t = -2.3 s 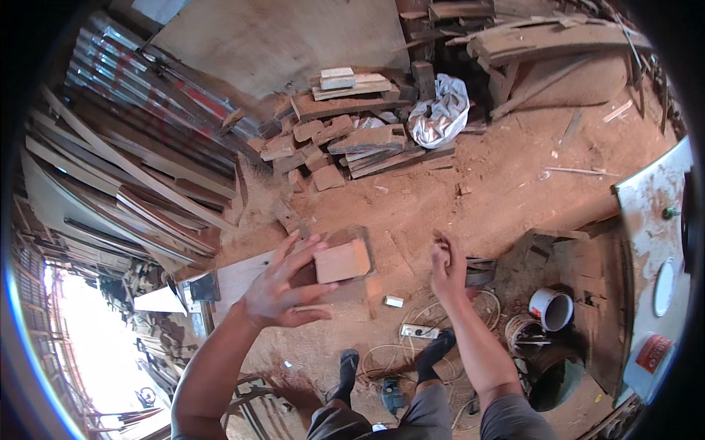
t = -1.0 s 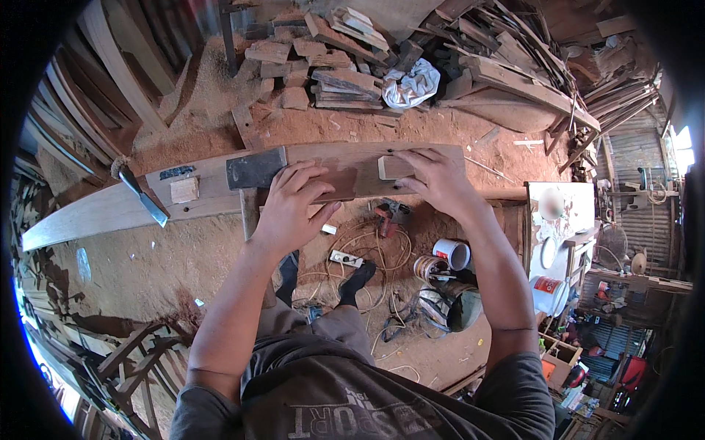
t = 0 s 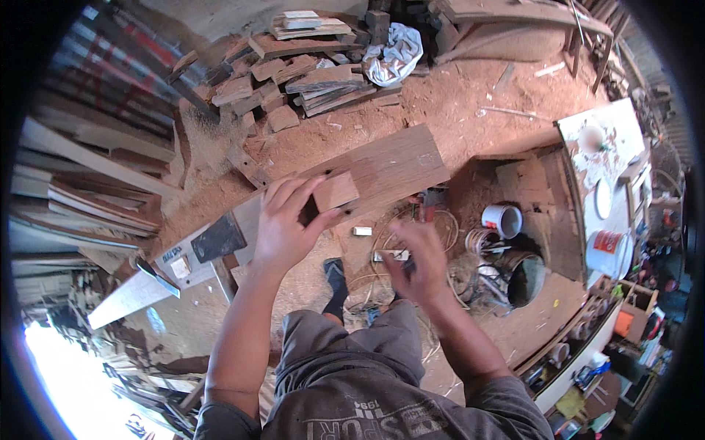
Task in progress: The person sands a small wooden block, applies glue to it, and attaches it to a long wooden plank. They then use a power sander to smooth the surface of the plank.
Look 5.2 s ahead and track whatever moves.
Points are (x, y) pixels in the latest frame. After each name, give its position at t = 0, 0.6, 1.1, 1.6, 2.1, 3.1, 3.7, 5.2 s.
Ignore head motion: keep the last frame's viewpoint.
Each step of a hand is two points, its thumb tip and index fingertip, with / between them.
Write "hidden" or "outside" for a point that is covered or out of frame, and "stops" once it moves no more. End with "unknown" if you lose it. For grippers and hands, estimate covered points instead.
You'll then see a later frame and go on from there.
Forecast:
small wooden block: (335, 191) (325, 197) (339, 187) (348, 179) (349, 172) (212, 321) (187, 337) (172, 293)
chisel with frayed wooden handle: (153, 274) (153, 274) (153, 274) (153, 274) (153, 274) (153, 274) (158, 260) (106, 279)
left hand: (329, 213)/(320, 178) (318, 219)/(313, 182) (296, 237)/(272, 185) (233, 310)/(218, 290) (276, 314)/(260, 294) (232, 332)/(201, 329) (195, 343)/(181, 340) (182, 298)/(163, 295)
right hand: (380, 254)/(391, 222) (376, 300)/(372, 282) (355, 202)/(331, 157) (361, 195)/(341, 163) (362, 191)/(350, 157) (202, 320)/(212, 299) (157, 260)/(164, 244) (116, 266)/(122, 270)

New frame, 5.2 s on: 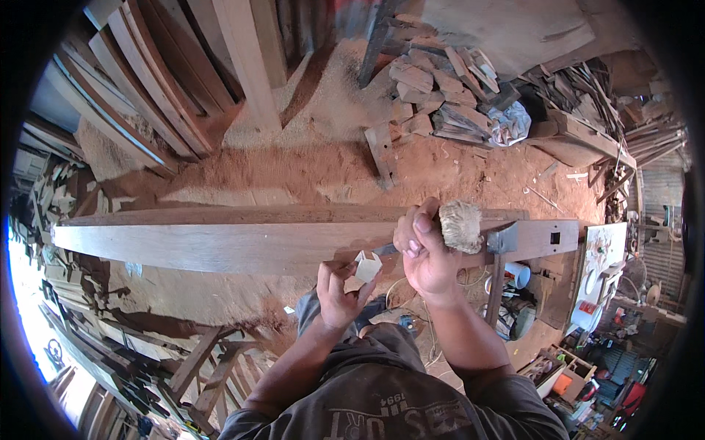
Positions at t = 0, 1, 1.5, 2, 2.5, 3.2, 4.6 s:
chisel with frayed wooden handle: (432, 234) (409, 235) (432, 255) (436, 239) (420, 234) (398, 260) (428, 241)
left hand: (375, 275)/(354, 265) (382, 278)/(364, 273) (384, 278)/(366, 272) (386, 278)/(366, 269) (388, 274)/(367, 267) (387, 278)/(369, 272) (389, 282)/(369, 271)
right hand: (419, 215)/(419, 225) (408, 223)/(416, 246) (391, 244)/(401, 255) (414, 238)/(419, 259) (401, 222)/(403, 245) (386, 246)/(394, 266) (407, 237)/(422, 256)

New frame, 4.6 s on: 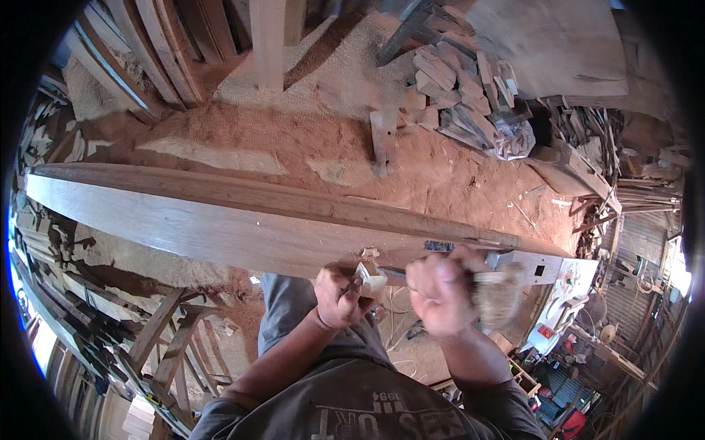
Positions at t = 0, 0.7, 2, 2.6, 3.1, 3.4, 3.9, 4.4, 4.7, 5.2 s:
small wooden block: (370, 282) (371, 281) (367, 278) (357, 268) (352, 283) (360, 279) (365, 281) (366, 280) (368, 279) (363, 272)
chisel with frayed wooden handle: (454, 284) (440, 296) (409, 288) (402, 289) (472, 291) (455, 303) (450, 297) (446, 300) (446, 305) (425, 254)
left hand: (378, 289)/(365, 280) (377, 288)/(365, 280) (379, 285)/(365, 281) (363, 296)/(358, 290) (356, 294)/(350, 273) (365, 283)/(354, 275) (374, 283)/(354, 281) (378, 281)/(360, 279) (372, 280)/(359, 274) (363, 275)/(353, 265)
right hand: (428, 269)/(437, 289) (415, 288)/(422, 301) (379, 265)/(387, 278) (361, 303)/(363, 280) (459, 285)/(453, 272) (464, 303)/(448, 305) (420, 306)/(420, 301) (402, 288)/(412, 305) (426, 299)/(429, 317) (387, 233)/(389, 242)

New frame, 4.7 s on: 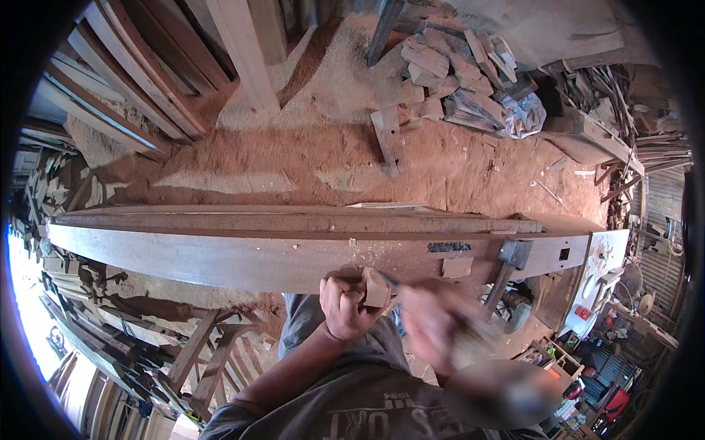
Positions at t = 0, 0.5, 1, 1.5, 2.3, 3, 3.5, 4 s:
small wooden block: (376, 288) (371, 282) (262, 303) (463, 314) (563, 250) (554, 243) stops
chisel with frayed wooden handle: (441, 315) (425, 259) (351, 267) (335, 272) stops
left hand: (382, 288)/(364, 285) (372, 284)/(357, 277) (262, 319)/(224, 293) (437, 320)/(458, 304) (534, 279)/(529, 276) (525, 289)/(521, 284) (545, 274)/(548, 260) (542, 254)/(554, 235)
right hand: (413, 311)/(426, 328) (382, 243)/(387, 251) (318, 275)/(307, 248) (489, 326)/(489, 284) (560, 263)/(569, 245) (556, 255)/(561, 233) (554, 255)/(560, 234) (563, 247)/(561, 229)

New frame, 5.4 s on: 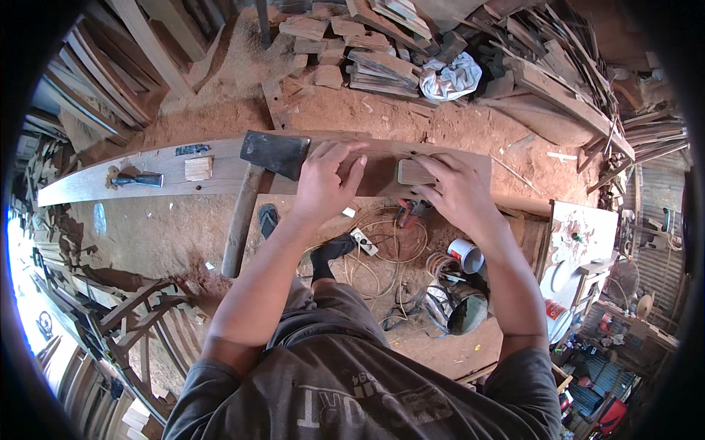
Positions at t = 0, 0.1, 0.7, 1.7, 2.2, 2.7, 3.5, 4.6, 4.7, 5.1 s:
small wooden block: (415, 172) (415, 170) (413, 172) (399, 167) (395, 172) (399, 155) (447, 264) (523, 312) (526, 311) (543, 313)
flat wooden glue stick: hidden hidden hidden hidden hidden hidden (563, 339) (555, 323) (553, 323) (566, 340)
left hand: (362, 160)/(362, 147) (362, 160)/(362, 146) (366, 171)/(370, 155) (385, 180)/(399, 150) (383, 182)/(400, 151) (387, 163)/(402, 135) (446, 275)/(450, 254) (527, 313)/(523, 303) (530, 312)/(527, 302) (543, 318)/(544, 302)
right hand: (420, 189)/(419, 157) (420, 187)/(419, 155) (418, 188)/(418, 156) (376, 266)/(385, 249) (415, 167)/(418, 168) (417, 171)/(421, 164) (535, 342)/(532, 337) (549, 320)/(548, 318) (548, 320)/(547, 318) (559, 335)/(555, 331)

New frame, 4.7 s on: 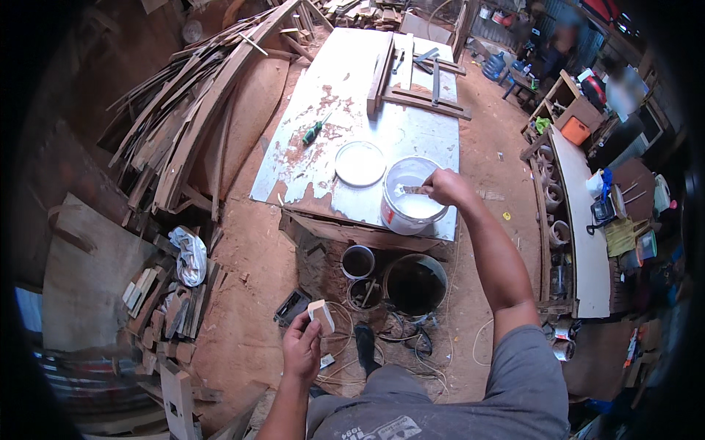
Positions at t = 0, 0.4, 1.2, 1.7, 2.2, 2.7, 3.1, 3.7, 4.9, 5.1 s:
small wooden block: (322, 317) (320, 299) (313, 318) (302, 320) (300, 326) (293, 327) (297, 333) (292, 332) (296, 363) (300, 365)
flat wooden glue stick: (424, 190) (430, 198) (363, 305) (337, 319) (344, 328) (341, 321) (345, 320) (354, 315) (328, 328) (325, 322)
left hand: (315, 320)/(315, 308) (317, 312)/(310, 290) (317, 343)/(300, 311) (298, 333)/(295, 315) (285, 330)/(293, 319) (276, 324)/(294, 321) (279, 327)/(294, 329) (277, 330)/(289, 328) (295, 378)/(293, 372) (296, 380)/(296, 374)
right hand: (425, 191)/(425, 189) (426, 202)/(424, 204) (384, 304)/(353, 297) (364, 318)/(333, 307) (363, 326)/(334, 320) (358, 319)/(328, 319) (362, 321)/(327, 320) (371, 319)/(333, 319) (353, 335)/(322, 336) (345, 327)/(318, 324)

